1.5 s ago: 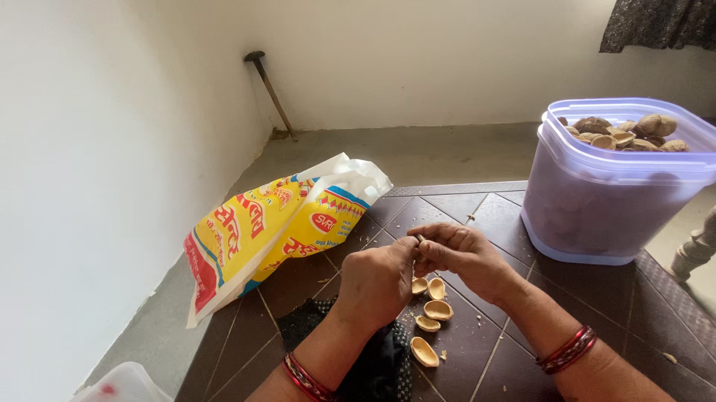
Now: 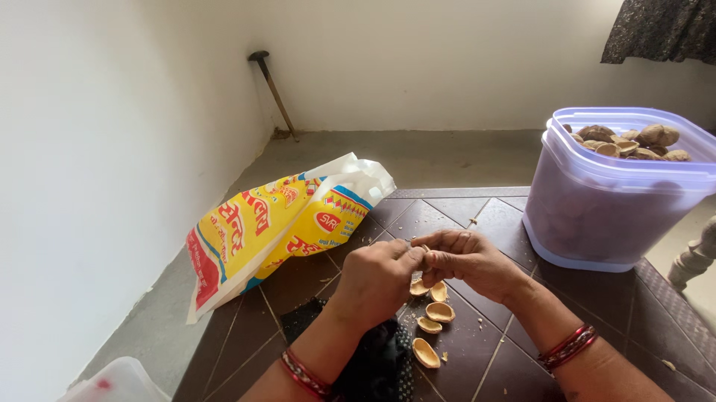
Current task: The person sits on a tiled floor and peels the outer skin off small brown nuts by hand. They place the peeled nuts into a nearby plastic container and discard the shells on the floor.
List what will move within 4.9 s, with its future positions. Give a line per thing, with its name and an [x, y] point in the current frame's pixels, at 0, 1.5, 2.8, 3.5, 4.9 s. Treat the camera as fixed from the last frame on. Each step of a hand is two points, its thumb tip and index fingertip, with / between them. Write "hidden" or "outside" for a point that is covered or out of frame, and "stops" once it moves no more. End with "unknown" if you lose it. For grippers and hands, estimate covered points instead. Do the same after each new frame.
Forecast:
black dotted cloth: [371, 357] [368, 339] [369, 339] [369, 338] [373, 346]
tan nut shell half: [423, 250] [410, 245] [409, 260] [413, 246] [409, 251]
left hand: [410, 264]/[415, 256] [421, 260]/[413, 234] [405, 255]/[399, 258] [398, 244]/[398, 247] [405, 245]/[399, 241]
right hand: [432, 253]/[412, 247] [428, 246]/[416, 237] [419, 253]/[406, 242] [430, 244]/[409, 232] [415, 266]/[403, 240]

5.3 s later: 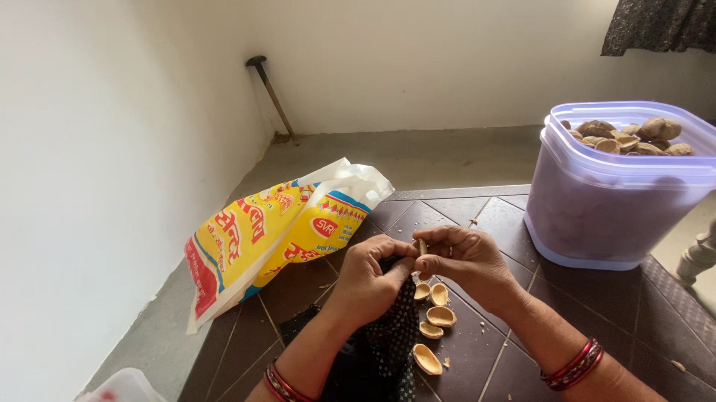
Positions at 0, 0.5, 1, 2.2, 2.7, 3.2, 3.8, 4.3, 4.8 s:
black dotted cloth: [378, 346] [375, 350] [377, 352] [371, 344] [379, 360] [381, 338] [379, 340] [373, 341] [371, 333]
tan nut shell half: [421, 248] [412, 256] [413, 255] [417, 265] [422, 249] [425, 255] [411, 253] [433, 224] hidden
left hand: [415, 263]/[416, 254] [402, 254]/[400, 247] [403, 258]/[402, 253] [367, 225]/[359, 233] [427, 278]/[426, 270] [403, 244]/[410, 237] [394, 232]/[401, 232] [395, 239]/[390, 236] [384, 237]/[389, 229]
right hand: [424, 261]/[416, 240] [419, 266]/[404, 251] [417, 268]/[406, 252] [433, 263]/[415, 250] [431, 247]/[418, 249] [432, 245]/[425, 243] [427, 245]/[414, 255] [450, 230]/[441, 234] [522, 181]/[524, 176]

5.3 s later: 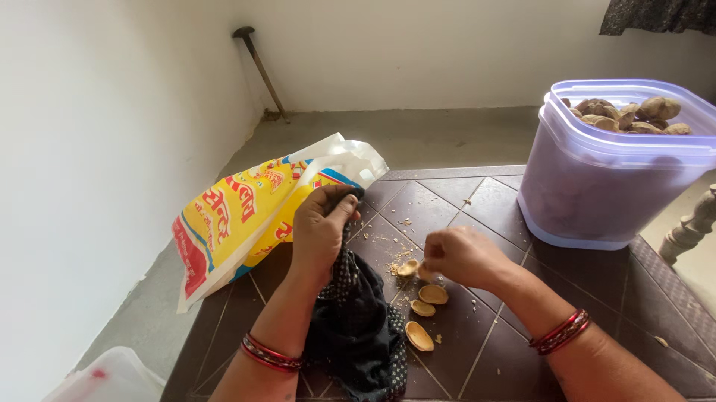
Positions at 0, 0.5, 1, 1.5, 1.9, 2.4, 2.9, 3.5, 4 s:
black dotted cloth: [356, 322] [359, 325] [363, 332] [362, 323] [367, 333] [375, 322] [366, 334] [367, 323] [372, 333]
tan nut shell half: [426, 271] [421, 253] [414, 232] [408, 226] [403, 227] [406, 226] [408, 223] [422, 225] [409, 227]
left hand: [353, 198]/[356, 190] [371, 209]/[371, 203] [401, 235]/[400, 224] [375, 212]/[382, 204] [396, 231]/[397, 223] [405, 224]/[412, 230] [401, 237]/[408, 226] [393, 223]/[396, 223] [403, 230]/[408, 230]
right hand: [425, 261]/[429, 259] [435, 232]/[437, 235] [423, 225]/[404, 225] [433, 222]/[401, 216] [420, 230]/[398, 217] [420, 239]/[409, 216] [427, 234]/[410, 213] [441, 217]/[420, 215] [422, 237]/[412, 221]

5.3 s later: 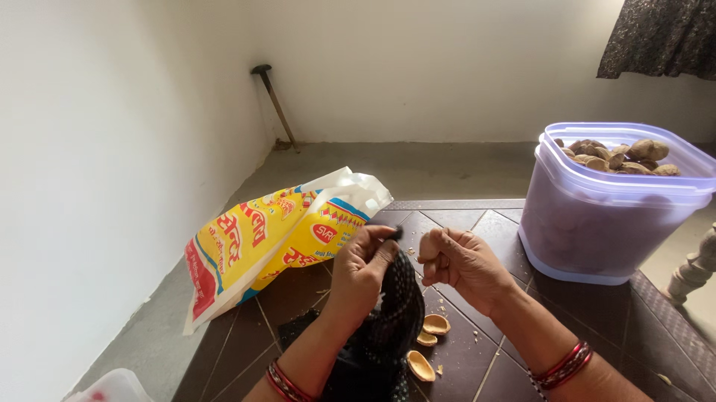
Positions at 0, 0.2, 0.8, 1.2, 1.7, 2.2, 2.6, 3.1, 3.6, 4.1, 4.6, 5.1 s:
black dotted cloth: [380, 335] [377, 349] [380, 356] [381, 359] [364, 341] [356, 352] [360, 357] [364, 357] [366, 359] [366, 362] stops
tan nut shell half: [428, 247] [425, 248] [422, 250] [445, 227] hidden hidden hidden hidden hidden hidden hidden hidden
tan nut shell half: [412, 293] [412, 293] [412, 293] [412, 293] [412, 293] [404, 289] [424, 262] [447, 268] [442, 258] [418, 260] [407, 256] [410, 248]
left hand: [395, 241]/[398, 233] [401, 258]/[404, 247] [401, 262]/[406, 252] [411, 270]/[412, 261] [361, 216]/[361, 219] [374, 234]/[373, 232] [383, 244]/[381, 241] [392, 250]/[387, 244] [388, 253]/[391, 246] [401, 259]/[400, 250] [401, 256]/[402, 251] [405, 255]/[405, 247]
right hand: [442, 231]/[429, 249] [439, 232]/[426, 249] [428, 245]/[414, 253] [463, 223]/[454, 227] [604, 178]/[635, 175] [404, 285]/[411, 269] [427, 264]/[433, 259] [447, 270]/[455, 259] [445, 255]/[450, 245] [423, 264]/[416, 254] [415, 266]/[407, 247] [418, 261]/[414, 245]

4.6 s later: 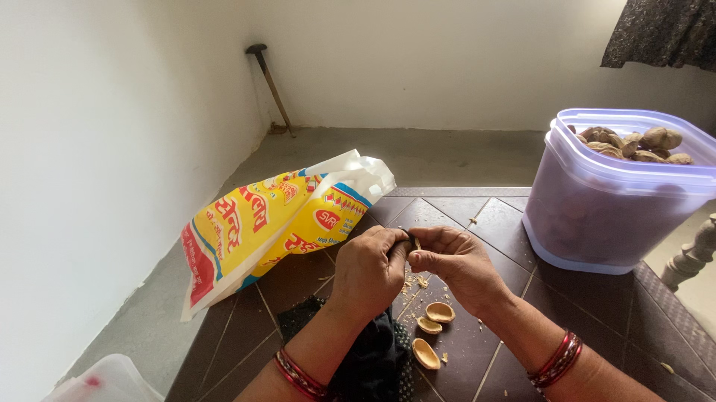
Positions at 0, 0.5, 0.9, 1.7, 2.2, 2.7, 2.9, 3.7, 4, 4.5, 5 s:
black dotted cloth: [369, 355] [372, 352] [375, 340] [371, 349] [370, 348] [370, 349] [370, 345] [363, 330] [368, 347] stops
tan nut shell half: [415, 243] [418, 236] [423, 242] [422, 244] [424, 250] [415, 246] [413, 242] [418, 241] [412, 253] [406, 261] [416, 254]
left hand: [404, 244]/[405, 239] [408, 243]/[409, 235] [416, 248]/[422, 253] [401, 259]/[413, 238] [406, 262]/[415, 235] [401, 253]/[409, 238] [404, 242]/[407, 241] [387, 227]/[392, 228] [409, 251]/[406, 245] [368, 231]/[363, 238] [388, 230]/[388, 231]
right hand: [417, 254]/[409, 235] [420, 249]/[416, 233] [429, 256]/[418, 236] [437, 236]/[418, 234] [430, 230]/[416, 252] [426, 238]/[412, 236] [419, 247]/[407, 234] [436, 240]/[414, 224] [425, 254]/[405, 240] [423, 261]/[403, 239] [432, 254]/[412, 236]

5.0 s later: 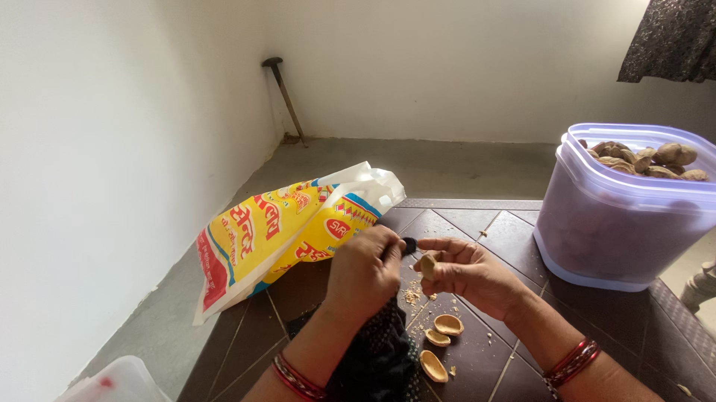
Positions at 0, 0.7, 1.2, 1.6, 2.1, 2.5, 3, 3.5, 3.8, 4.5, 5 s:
black dotted cloth: [378, 352] [384, 340] [386, 348] [385, 352] [379, 351] [370, 340] [326, 316] [227, 272] [319, 258] [304, 334] [302, 339]
tan nut shell half: [427, 266] [427, 277] [433, 263] [511, 206] [616, 131] hidden hidden hidden hidden hidden hidden
tan nut shell half: [449, 325] [449, 325] [449, 325] [449, 325] [449, 325] [449, 325] [440, 317] [436, 299] [434, 288] [452, 267] [462, 269]
left hand: [399, 241]/[399, 242] [409, 244]/[405, 245] [418, 254]/[414, 241] [417, 248]/[412, 242] [411, 248]/[404, 262] [340, 218]/[353, 224] [243, 179]/[261, 174] [28, 87]/[79, 74] [280, 153]/[303, 153] [429, 279]/[439, 257] [440, 289]/[456, 272]
right hand: [442, 266]/[422, 247] [438, 256]/[435, 281] [436, 258]/[416, 260] [415, 271]/[409, 264] [618, 159]/[645, 159] [491, 228]/[498, 228] [441, 323]/[454, 316] [410, 290]/[431, 291] [422, 258]/[429, 274] [451, 233]/[445, 251] [464, 227]/[452, 256]

